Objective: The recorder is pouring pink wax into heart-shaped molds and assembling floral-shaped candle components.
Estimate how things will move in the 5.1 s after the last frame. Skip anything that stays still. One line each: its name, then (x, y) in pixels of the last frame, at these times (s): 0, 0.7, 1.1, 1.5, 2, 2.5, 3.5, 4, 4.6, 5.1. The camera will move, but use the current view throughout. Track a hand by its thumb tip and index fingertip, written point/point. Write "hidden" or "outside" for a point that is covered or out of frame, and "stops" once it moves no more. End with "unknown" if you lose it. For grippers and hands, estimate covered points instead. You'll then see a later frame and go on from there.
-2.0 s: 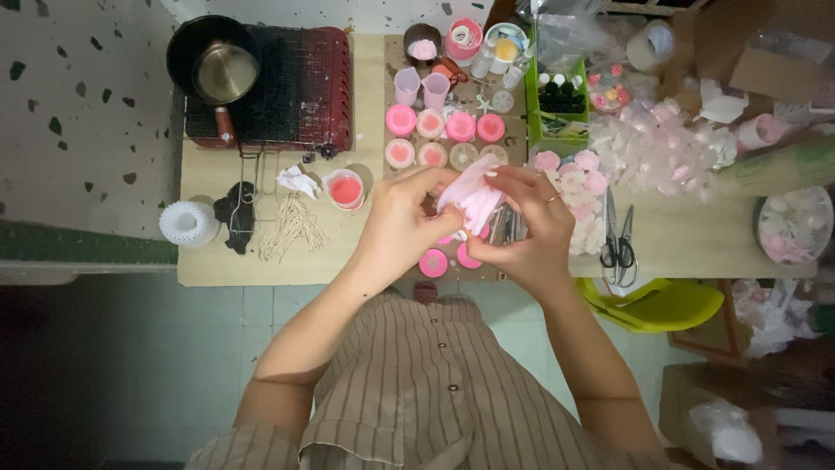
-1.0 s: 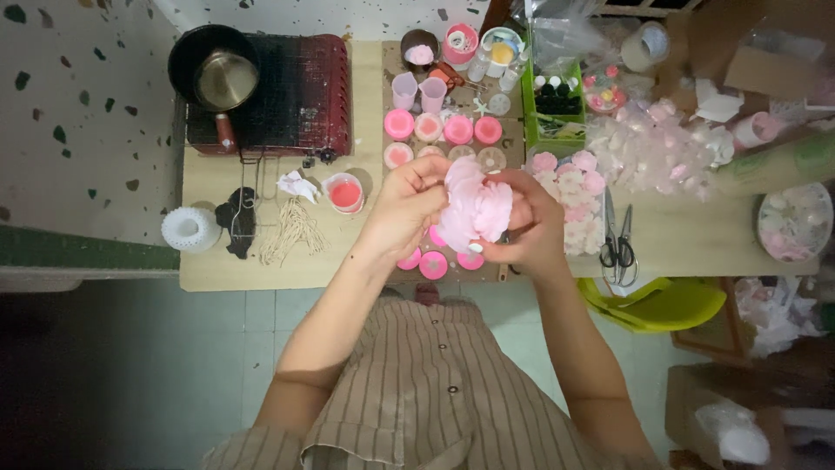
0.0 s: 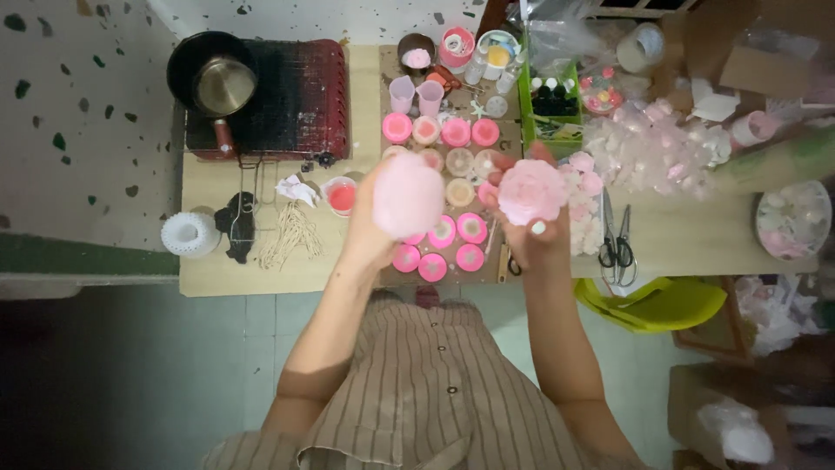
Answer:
pale pink silicone flower mold: (407, 196) (335, 200) (320, 202) (308, 202) (311, 173) (350, 105) (466, 169) (522, 191) (730, 343) outside
pink wax flower: (532, 192) (480, 182) (462, 185) (433, 173) (432, 50) (423, 70) (423, 70) (423, 70) (423, 70) hidden
left hand: (413, 183)/(419, 162) (323, 208)/(319, 196) (305, 215)/(303, 197) (293, 216)/(289, 196) (299, 188)/(291, 167) (329, 121)/(322, 93) (449, 131)/(473, 128) (501, 182)/(505, 163) (703, 309)/(716, 315) outside
right hand: (536, 224)/(534, 147) (505, 191)/(469, 156) (480, 196)/(460, 162) (454, 158)/(443, 144) (434, 32)/(435, 31) (418, 67)/(406, 75) (470, 179)/(478, 147) (559, 183)/(544, 163) (783, 354)/(756, 346) outside

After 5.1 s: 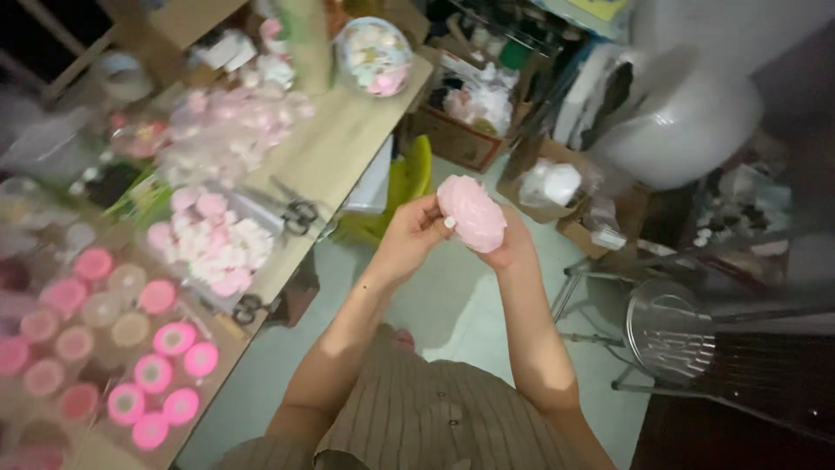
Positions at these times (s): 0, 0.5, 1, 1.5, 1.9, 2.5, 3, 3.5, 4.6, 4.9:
pale pink silicone flower mold: (471, 214) (539, 115) (584, 27) outside (640, 3) (618, 1) (610, 9) (610, 16) (654, 4) outside
left hand: (457, 221)/(467, 204) (529, 110)/(534, 92) (577, 21)/(584, 9) outside outside outside (588, 14)/(601, 9) (591, 9)/(607, 9) outside/(636, 14) outside
right hand: (477, 199)/(460, 193) (563, 120)/(550, 111) (607, 40)/(597, 38) (635, 2)/(629, 1) (638, 17)/(626, 17) outside (635, 10)/outside (623, 20)/outside (672, 8)/(672, 1) (651, 4)/(667, 5)

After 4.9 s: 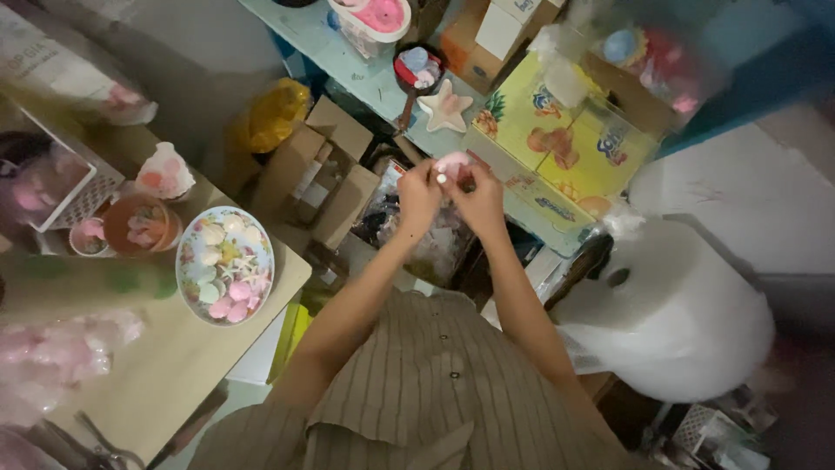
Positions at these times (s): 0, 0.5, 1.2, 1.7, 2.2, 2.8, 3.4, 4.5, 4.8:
pale pink silicone flower mold: (451, 168) (469, 175) (426, 187) (459, 191) (475, 179) (496, 164) (471, 167) (449, 160) (440, 156)
left hand: (437, 168)/(440, 165) (462, 179)/(472, 179) (410, 173)/(422, 167) (433, 179)/(445, 180) (459, 194)/(472, 172) (433, 152)/(429, 144) (437, 153)/(445, 148) (444, 139)/(440, 131) (428, 127)/(439, 136)
right hand: (444, 178)/(459, 178) (465, 181)/(470, 182) (447, 191)/(440, 183) (466, 192)/(466, 180) (465, 193)/(463, 189) (521, 163)/(516, 146) (501, 165)/(502, 144) (478, 146)/(478, 141) (462, 132)/(460, 135)

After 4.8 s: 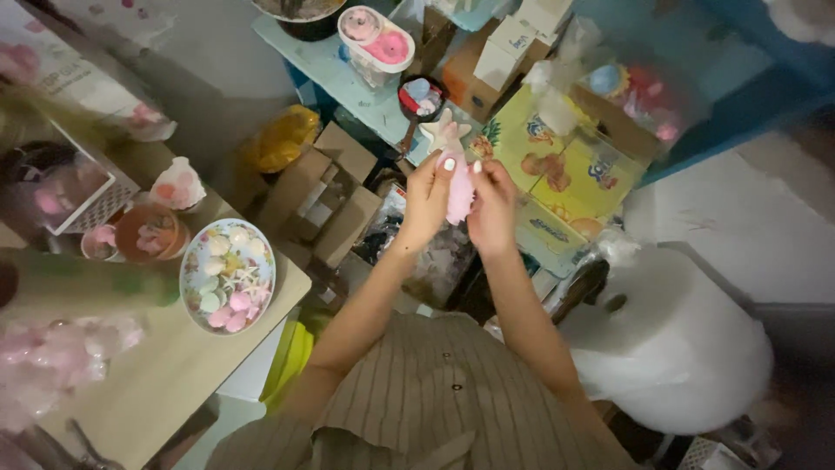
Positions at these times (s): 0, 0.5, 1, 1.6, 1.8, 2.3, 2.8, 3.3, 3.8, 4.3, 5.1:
pale pink silicone flower mold: (458, 188) (437, 186) (434, 179) (366, 176) (339, 175) (173, 396) outside outside hidden hidden hidden
left hand: (451, 160)/(459, 169) (424, 158)/(431, 172) (418, 163)/(421, 174) (401, 142)/(407, 144) (308, 151)/(332, 150) outside/(140, 381) outside outside unknown
right hand: (478, 168)/(477, 171) (462, 177)/(455, 172) (438, 204)/(437, 177) (413, 193)/(418, 153) (422, 206)/(427, 210) (231, 349)/(211, 355) outside outside unknown

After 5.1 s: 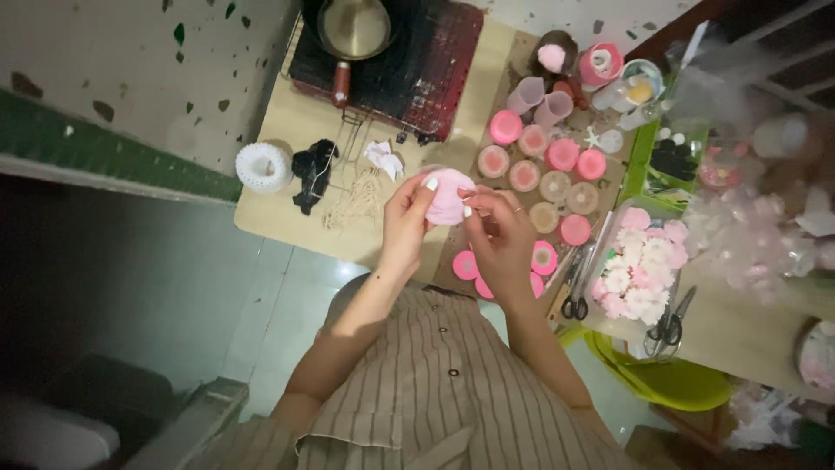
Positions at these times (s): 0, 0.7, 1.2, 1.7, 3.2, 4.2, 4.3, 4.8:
pale pink silicone flower mold: (447, 196) (458, 189) (484, 197) (511, 223) (533, 239) (538, 190) (536, 192) (531, 194)
left hand: (433, 185)/(439, 173) (453, 195)/(452, 180) (474, 204)/(472, 191) (493, 225)/(494, 217) (509, 234)/(511, 241) (422, 249)/(432, 252) (420, 249)/(430, 252) (416, 248)/(426, 249)
right hand: (471, 211)/(466, 200) (468, 204)/(471, 195) (477, 213)/(484, 206) (499, 241)/(504, 234) (534, 240)/(539, 234) (531, 199)/(536, 198) (528, 198)/(533, 199) (524, 193)/(526, 196)

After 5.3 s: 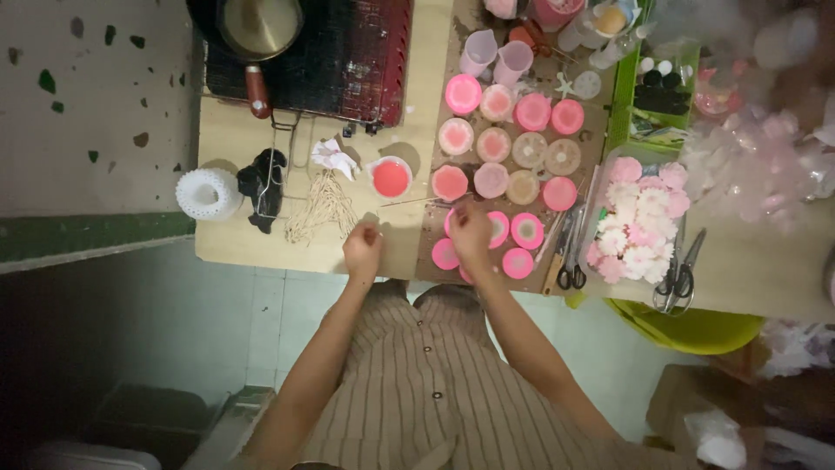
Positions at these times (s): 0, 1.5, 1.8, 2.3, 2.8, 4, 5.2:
small plastic pitcher of pink wax: (390, 178) (390, 178) (390, 178) (390, 178) (390, 178) (388, 156) (590, 167)
left hand: (378, 234)/(375, 227) (419, 202)/(422, 188) (424, 196)/(427, 184) (422, 198)/(426, 183) (417, 201)/(421, 185) (399, 198)/(375, 174) (487, 150)/(488, 145)
right hand: (452, 212)/(455, 209) (514, 219)/(520, 208) (524, 237)/(530, 225) (528, 249)/(534, 233) (519, 247)/(524, 233) (415, 166)/(417, 157) (614, 170)/(625, 176)

